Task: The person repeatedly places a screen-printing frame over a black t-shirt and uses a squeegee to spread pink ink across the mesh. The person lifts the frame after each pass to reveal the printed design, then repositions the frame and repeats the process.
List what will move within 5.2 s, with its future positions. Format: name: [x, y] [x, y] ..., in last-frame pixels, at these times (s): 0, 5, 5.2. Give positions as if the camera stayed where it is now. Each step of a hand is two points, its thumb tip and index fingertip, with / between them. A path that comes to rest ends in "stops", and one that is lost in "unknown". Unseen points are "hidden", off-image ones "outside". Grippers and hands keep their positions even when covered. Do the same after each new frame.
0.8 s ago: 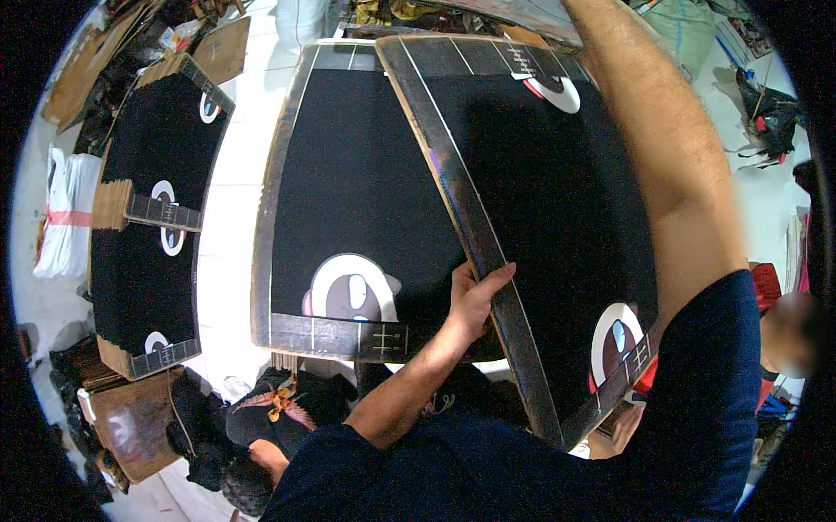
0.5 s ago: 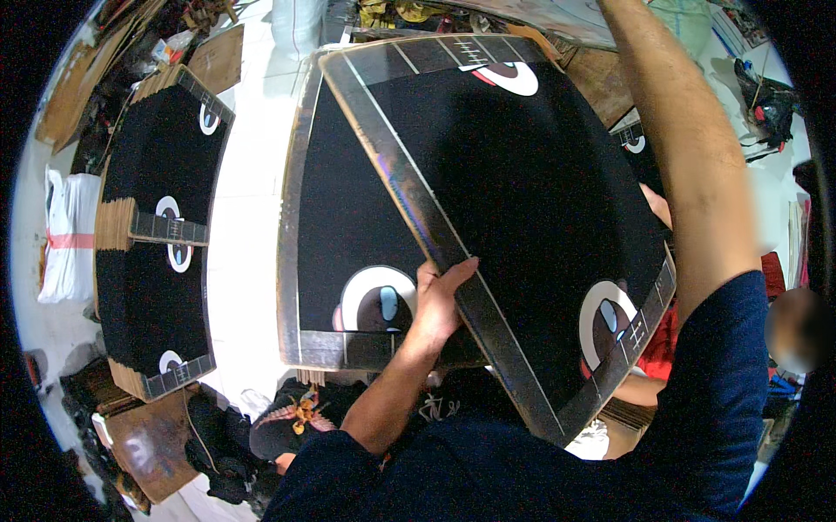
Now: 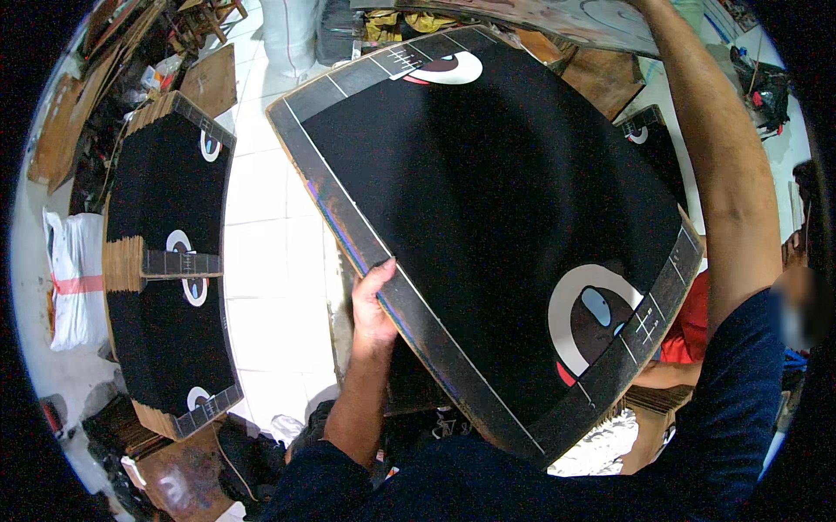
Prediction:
board with black printed t-shirt: [490, 235] [430, 243] [429, 239]
left hand: [388, 258]/[392, 257] [454, 99]/[446, 90] [451, 87]/[446, 73]

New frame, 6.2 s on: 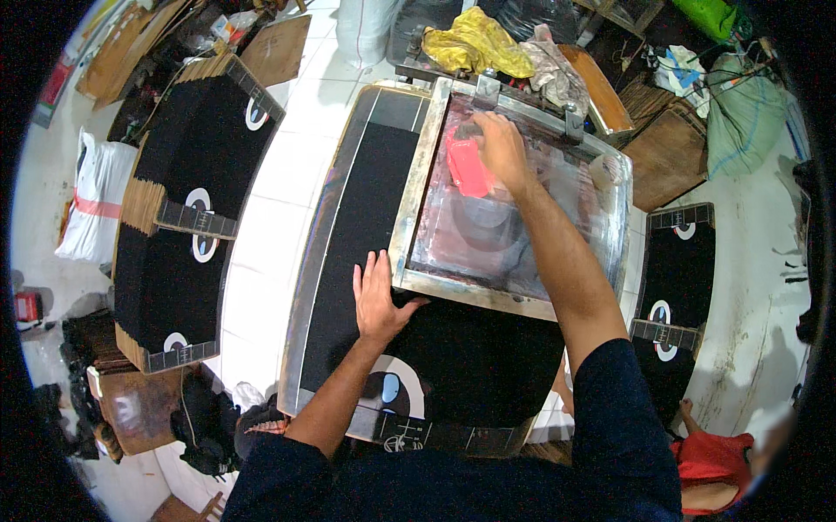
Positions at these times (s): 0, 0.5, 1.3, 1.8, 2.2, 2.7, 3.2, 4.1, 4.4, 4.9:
hinged screen-printing frame: [515, 202] [505, 198] [498, 198] [497, 194] [509, 203] [551, 180] [597, 80] [579, 58] [593, 64] [594, 54]
small squeegee: [470, 129] [472, 136] [486, 164] [477, 138] [494, 205] [589, 125] outside outside outside outside
board with black printed t-shirt: hidden hidden hidden hidden hidden hidden [331, 277] [282, 262] [219, 298] [308, 282]
left hand: [422, 298]/[382, 252] [422, 297]/[383, 252] [423, 290]/[391, 252] [421, 289]/[392, 252] [428, 291]/[396, 250] [430, 219]/[339, 143] [312, 367]/[310, 364] [257, 331]/[257, 330] [192, 283]/[185, 280] [414, 450]/[432, 443]
right hand: [478, 141]/[474, 125] [478, 148]/[476, 134] [495, 170]/[489, 155] [485, 146]/[481, 131] [503, 221]/[499, 195] [590, 147]/[603, 116] [655, 1]/outside outside outside outside

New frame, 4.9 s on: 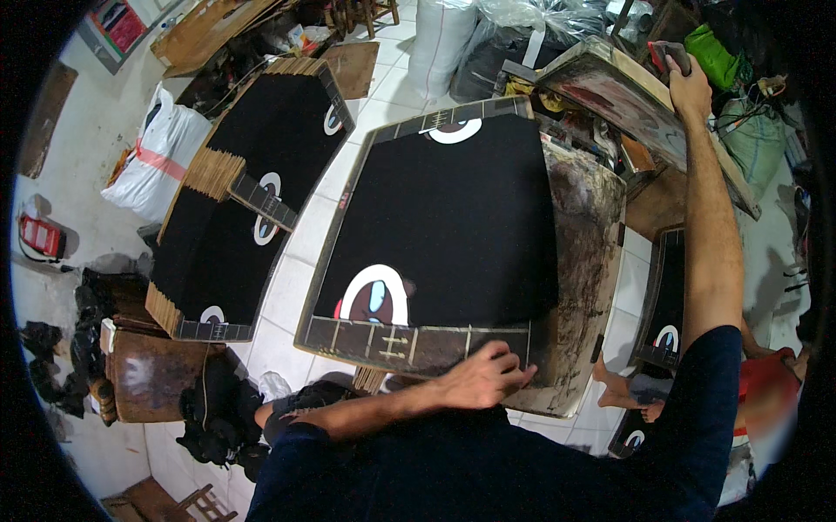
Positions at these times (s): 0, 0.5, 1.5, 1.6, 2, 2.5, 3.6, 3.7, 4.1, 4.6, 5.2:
hinged screen-printing frame: [634, 104] [638, 106] [641, 121] [643, 123] [649, 131] [658, 123] [569, 207] [569, 206] [569, 205] [564, 201] [563, 201]
small squeegee: [670, 57] [669, 56] hidden hidden hidden hidden [546, 188] [547, 176] [547, 184] [555, 176] [546, 163]
board with black printed t-shirt: [438, 235] [437, 237] [510, 282] [508, 281] [514, 282] [515, 273] [506, 262] stops
left hand: [509, 388]/[529, 375] [345, 287]/[324, 287] [389, 326]/[360, 312] [388, 325]/[359, 311] [395, 322]/[367, 309] [403, 308]/[369, 291] [507, 281]/[479, 230] [505, 280]/[480, 229] [503, 278]/[483, 228] [510, 270]/[492, 230] [506, 273]/[489, 232]
right hand: [669, 57]/[678, 51] [668, 54]/[679, 49] [662, 60]/[670, 56] [663, 58]/[671, 53] [668, 53]/[676, 42] [666, 70]/[673, 64] [553, 189]/[548, 177] [553, 181]/[548, 169] [555, 188]/[550, 178] [561, 182]/[558, 169] [552, 173]/[549, 157]

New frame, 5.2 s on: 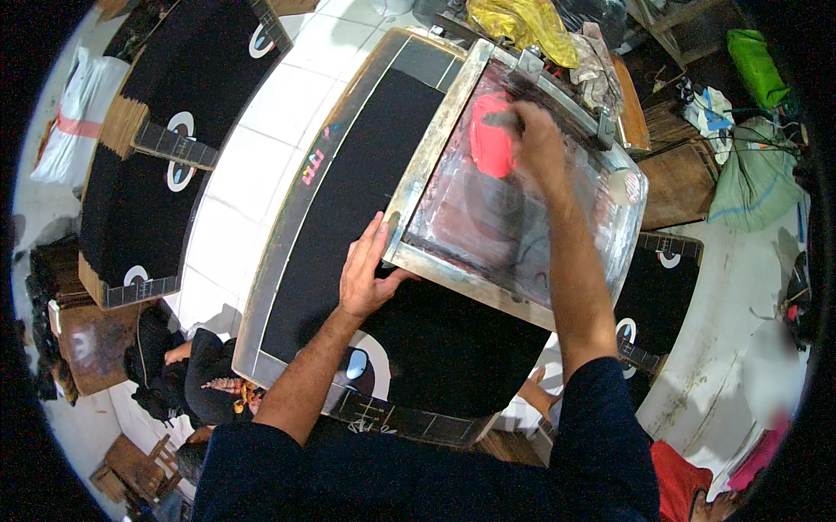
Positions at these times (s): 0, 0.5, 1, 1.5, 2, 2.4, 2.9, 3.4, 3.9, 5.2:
hinged screen-printing frame: [515, 183] [533, 200] [628, 168] [634, 70] [646, 77] [663, 77] [674, 99] [676, 110] [679, 100] [679, 141]
small squeegee: [503, 119] [508, 219] [698, 114] [742, 59] [749, 60] [747, 45] [721, 22] [721, 13] [726, 27] hidden
board with black printed t-shirt: hidden hidden hidden [322, 222] [311, 227] [281, 197] [185, 302] [348, 240] [356, 214] [424, 263]
left hand: [412, 272]/[386, 221] [416, 269]/[389, 214] [354, 153]/[292, 82] [275, 323]/[273, 321] [251, 327]/[247, 319] [222, 276]/[219, 268] [124, 373]/[113, 374] [467, 430]/[474, 418] [202, 297]/[203, 303] [280, 312]/[256, 297]
right hand: [509, 134]/[508, 111] [511, 236]/[516, 213] [694, 137]/[718, 113] [743, 58]/[757, 59] [749, 57]/[766, 68] unknown

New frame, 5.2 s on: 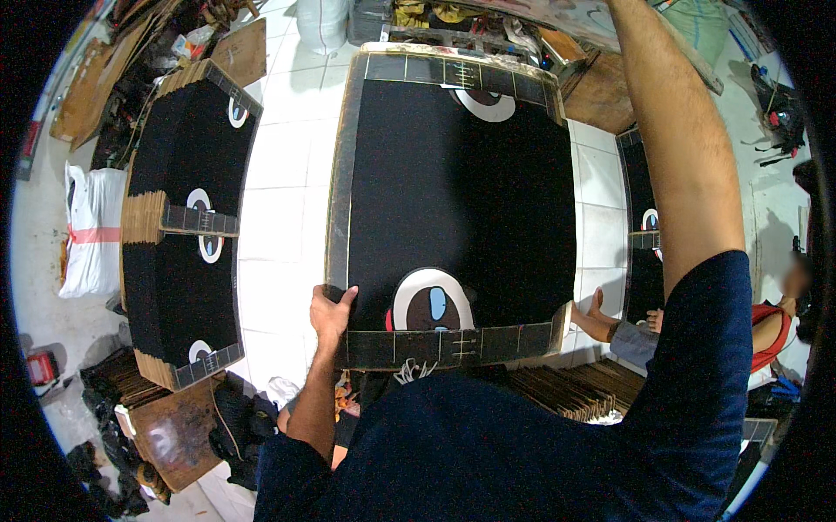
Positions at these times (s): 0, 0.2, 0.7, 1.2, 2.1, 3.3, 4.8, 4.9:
hinged screen-printing frame: [562, 20] [564, 17] [586, 30] [545, 72] [498, 112] [497, 110] [506, 115] [507, 111]
small squeegee: hidden hidden hidden [544, 26] [452, 77] [465, 97] [500, 141] [501, 140]
left hand: [354, 289]/[328, 290] [353, 287]/[328, 291] [351, 276]/[319, 278] [422, 147]/[409, 135] [444, 213]/[403, 173] [446, 209]/[404, 171] [452, 193]/[417, 158] [453, 189]/[417, 153]
right hand: outside outside outside [549, 42]/[556, 23] [462, 85]/[455, 70] [476, 97]/[468, 89] [508, 148]/[504, 128] [509, 152]/[507, 133]

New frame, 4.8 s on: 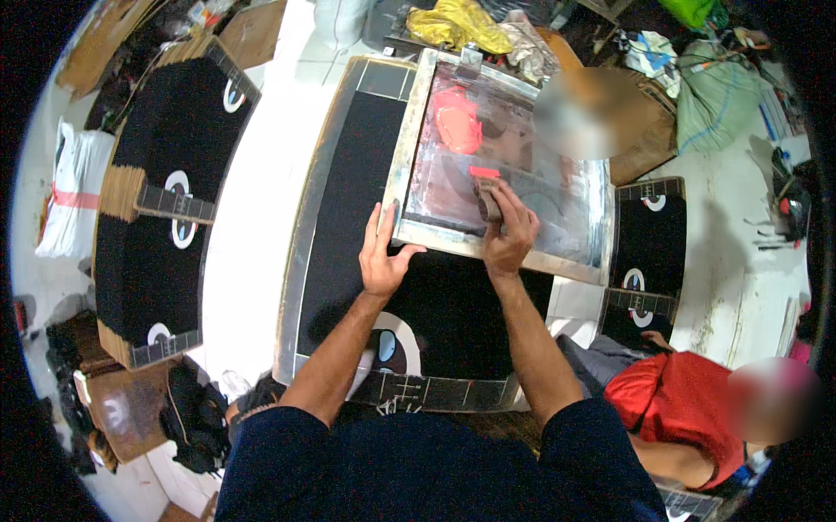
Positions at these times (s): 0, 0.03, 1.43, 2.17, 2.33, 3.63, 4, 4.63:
hinged screen-printing frame: [500, 167] [502, 164] [582, 28] [594, 35] [601, 38] [588, 40] [603, 46] [590, 52]
small squeegee: [487, 194] [488, 195] outside outside hidden hidden hidden hidden
board with black printed t-shirt: hidden hidden [310, 276] [224, 281] [271, 283] [445, 249] [429, 260] [429, 252]
left hand: [424, 241]/[391, 198] [425, 238]/[391, 194] [293, 362]/[290, 354] [174, 297]/[171, 301] [265, 385]/[261, 377] [279, 300]/[288, 315] [304, 334]/[279, 329] [305, 319]/[271, 308]
right hand: [495, 204]/[495, 182] [494, 210]/[497, 190] outside outside outside outside outside outside

